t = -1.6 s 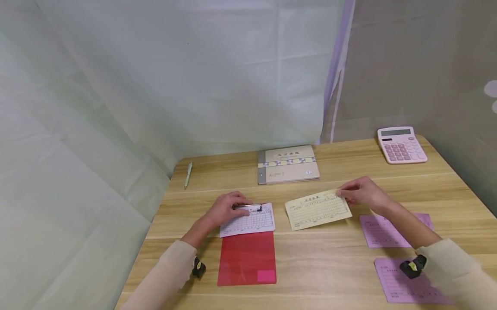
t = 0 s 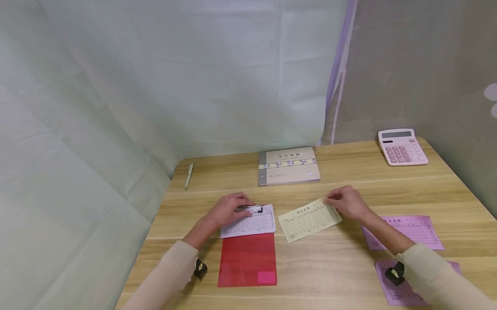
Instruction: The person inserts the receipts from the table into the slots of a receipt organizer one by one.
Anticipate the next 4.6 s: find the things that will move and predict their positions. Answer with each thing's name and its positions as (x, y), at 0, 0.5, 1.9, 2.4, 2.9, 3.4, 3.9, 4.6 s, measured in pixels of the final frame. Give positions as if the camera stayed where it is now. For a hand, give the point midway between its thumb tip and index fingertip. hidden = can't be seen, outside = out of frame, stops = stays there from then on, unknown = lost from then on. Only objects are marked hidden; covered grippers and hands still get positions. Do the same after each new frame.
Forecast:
yellow receipt: (310, 220) (299, 214) (278, 230) (265, 228) (252, 229) (252, 230) (248, 223) (248, 221)
right hand: (317, 202) (303, 191) (283, 207) (272, 208) (261, 211) stops

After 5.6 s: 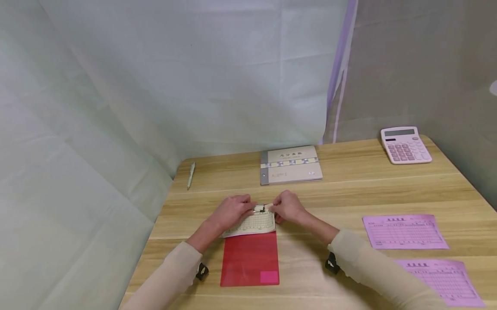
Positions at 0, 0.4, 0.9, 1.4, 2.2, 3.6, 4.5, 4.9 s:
pink receipt: (405, 232) (405, 232) (405, 232) (405, 232) (405, 232) (405, 232) (399, 221) (369, 212)
right hand: (263, 213) (262, 212) (262, 212) (263, 213) (279, 199) (422, 213) (415, 204) (381, 194)

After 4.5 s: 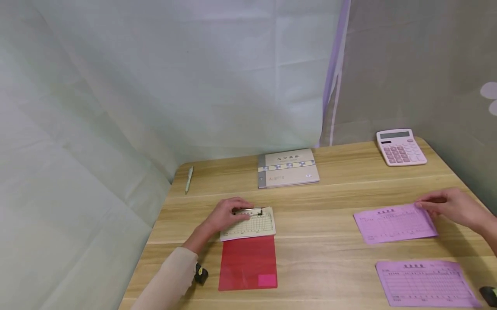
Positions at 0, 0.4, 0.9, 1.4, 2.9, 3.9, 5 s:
pink receipt: (395, 222) (365, 213) (319, 225) (311, 229) (310, 229) (270, 232) (252, 233)
right hand: (411, 205) (377, 195) (331, 208) (320, 214) (319, 208) (278, 212) (262, 213)

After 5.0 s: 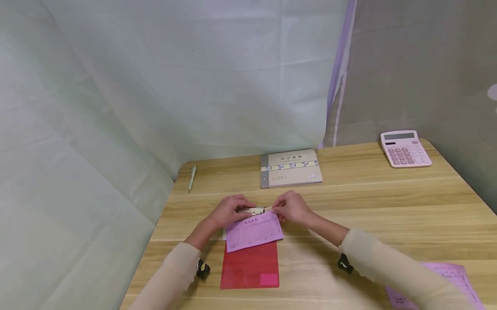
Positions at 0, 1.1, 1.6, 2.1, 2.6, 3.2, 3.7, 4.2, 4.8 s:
right hand: (264, 212) (262, 215) (262, 216) (262, 214) (263, 213) (262, 209) (262, 214) (262, 214) (285, 199)

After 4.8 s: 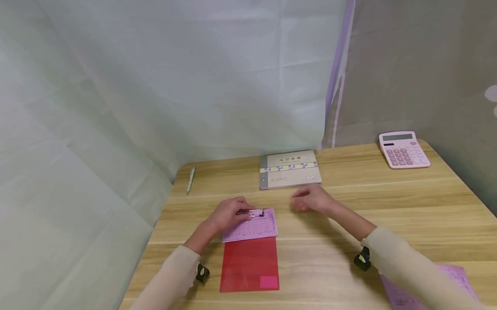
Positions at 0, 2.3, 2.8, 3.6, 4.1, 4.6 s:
pink receipt: (452, 277) (452, 277) (437, 288) (397, 235) (359, 233) (358, 230)
right hand: (284, 201) (442, 266) (444, 266) (406, 217) (366, 215) (366, 212)

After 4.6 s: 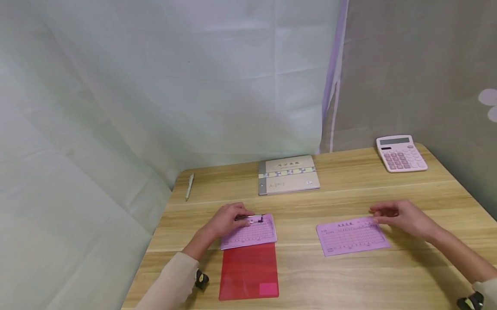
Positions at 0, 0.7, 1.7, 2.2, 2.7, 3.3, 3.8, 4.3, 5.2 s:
pink receipt: (353, 235) (347, 229) (342, 233) (323, 223) (287, 232) (283, 237) (261, 235) (257, 238) (251, 238)
right hand: (365, 216) (360, 216) (354, 217) (335, 206) (297, 215) (291, 217) (273, 217) (266, 221) (261, 223)

